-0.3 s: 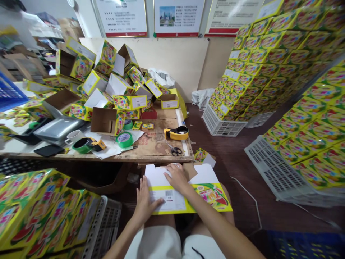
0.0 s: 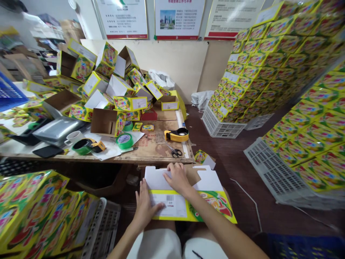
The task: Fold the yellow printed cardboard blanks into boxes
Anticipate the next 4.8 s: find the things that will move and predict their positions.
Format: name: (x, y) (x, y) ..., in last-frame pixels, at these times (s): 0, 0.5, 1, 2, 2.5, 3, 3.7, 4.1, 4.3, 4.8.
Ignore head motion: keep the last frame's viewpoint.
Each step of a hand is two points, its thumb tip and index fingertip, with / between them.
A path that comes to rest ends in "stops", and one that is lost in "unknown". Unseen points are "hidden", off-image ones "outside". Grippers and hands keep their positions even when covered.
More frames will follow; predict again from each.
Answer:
yellow printed cardboard box: (187, 197) (173, 182) (173, 184) (177, 187) (179, 187) (130, 48) hidden hidden hidden hidden
yellow printed cardboard box: hidden (216, 192) (216, 192) (216, 192) (216, 192) (216, 192) (191, 190) (180, 171) (170, 177) (172, 178)
left hand: (160, 201)/(145, 179) (158, 179)/(152, 185) (156, 179)/(150, 167) (154, 177)/(152, 170) (160, 178)/(155, 169) (127, 81)/(98, 40) (160, 198)/(146, 175) unknown
right hand: (164, 172)/(167, 172) (164, 182)/(167, 190) (170, 176)/(174, 181) (176, 175)/(179, 170) (180, 178)/(182, 160) (186, 166)/(186, 161) (168, 170)/(169, 171) (161, 171)/(164, 176) (170, 174)/(173, 180) (193, 165)/(194, 156)

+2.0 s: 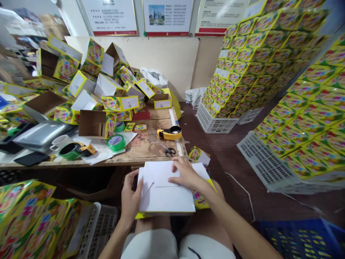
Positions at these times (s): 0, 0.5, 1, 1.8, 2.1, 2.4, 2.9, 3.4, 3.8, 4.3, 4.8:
yellow printed cardboard box: (167, 188) (170, 187) (79, 36) hidden hidden hidden hidden hidden hidden hidden hidden
yellow printed cardboard box: (204, 189) (204, 189) (204, 189) (181, 190) (162, 174) (158, 179) (161, 180) (163, 182) (162, 187) (163, 185) (93, 62)
left hand: (145, 179)/(144, 172) (151, 180)/(146, 170) (105, 79)/(65, 33) (153, 199)/(137, 177) unknown
right hand: (167, 175)/(171, 170) (172, 177)/(173, 159) (177, 165)/(178, 160) (160, 170)/(161, 171) (146, 174)/(151, 179) (160, 175)/(164, 181) (184, 164)/(185, 155) (172, 183)/(167, 178) (166, 160)/(170, 167) (166, 169)/(169, 158) (203, 162)/(200, 159)

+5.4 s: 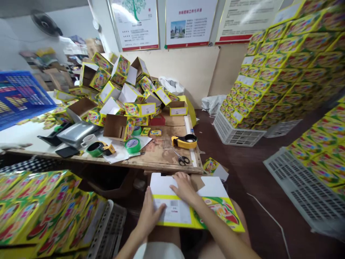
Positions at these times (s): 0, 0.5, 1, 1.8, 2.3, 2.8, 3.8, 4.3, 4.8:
yellow printed cardboard box: (193, 205) (197, 204) (177, 186) (185, 197) (186, 201) (185, 199) (115, 104) stops
yellow printed cardboard box: hidden hidden (227, 208) (227, 208) (227, 208) (227, 208) (195, 205) (194, 206) (175, 191)
right hand: (172, 184)/(172, 178) (172, 177)/(174, 180) (176, 185)/(178, 193) (200, 201)/(208, 181) (190, 170)/(191, 176) (192, 178)/(196, 170) (170, 182)/(170, 178) (172, 183)/(172, 186) (176, 193)/(176, 200)

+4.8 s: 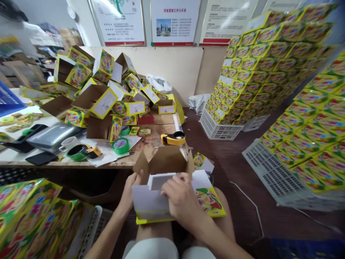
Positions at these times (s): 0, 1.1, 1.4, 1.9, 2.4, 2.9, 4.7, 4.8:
yellow printed cardboard box: (163, 187) (165, 192) (165, 192) (166, 192) (167, 193) (170, 197) (85, 40) (85, 40)
yellow printed cardboard box: (208, 199) (208, 199) (208, 199) (208, 199) (208, 199) (208, 199) (183, 198) (183, 198)
left hand: (146, 172)/(147, 179) (162, 193)/(165, 177) (162, 194)/(168, 179) (164, 196)/(171, 182) (165, 196)/(171, 181) (162, 196)/(168, 184) unknown
right hand: (165, 188)/(165, 196) (177, 196)/(174, 182) (177, 196)/(173, 183) (176, 197)/(172, 185) (180, 187)/(181, 174) (175, 169)/(174, 176) (162, 181)/(162, 175) (162, 181)/(161, 175)

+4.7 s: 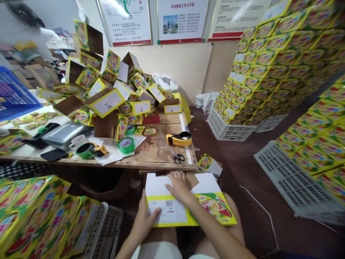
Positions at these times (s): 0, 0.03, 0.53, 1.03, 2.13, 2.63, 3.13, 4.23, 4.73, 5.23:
yellow printed cardboard box: (189, 204) (189, 204) (190, 212) (167, 208) (172, 203) (172, 204) (172, 205) (175, 207) (180, 215) (95, 25)
right hand: (167, 183)/(166, 177) (167, 183)/(166, 177) (169, 182)/(170, 182) (160, 199)/(161, 206) (183, 195)/(180, 193) (182, 209)/(178, 194) (181, 209)/(176, 195) (173, 191)/(177, 176) (195, 197)/(198, 178) (195, 184)/(192, 180)

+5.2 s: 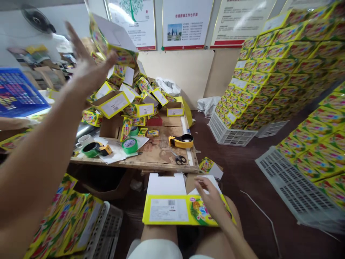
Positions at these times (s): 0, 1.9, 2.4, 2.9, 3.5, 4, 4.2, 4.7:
yellow printed cardboard box: (113, 40) (106, 54) stops
yellow printed cardboard box: (186, 205) (169, 196) (163, 197) (170, 198) (173, 201) (171, 200) (172, 199) (183, 219)
right hand: (197, 183)/(194, 179) (161, 188)/(164, 195) (170, 196)/(171, 202) (194, 185)/(196, 172) (177, 168)/(174, 177) (177, 186)/(179, 169) (177, 190)/(178, 172) (219, 189)/(205, 177)

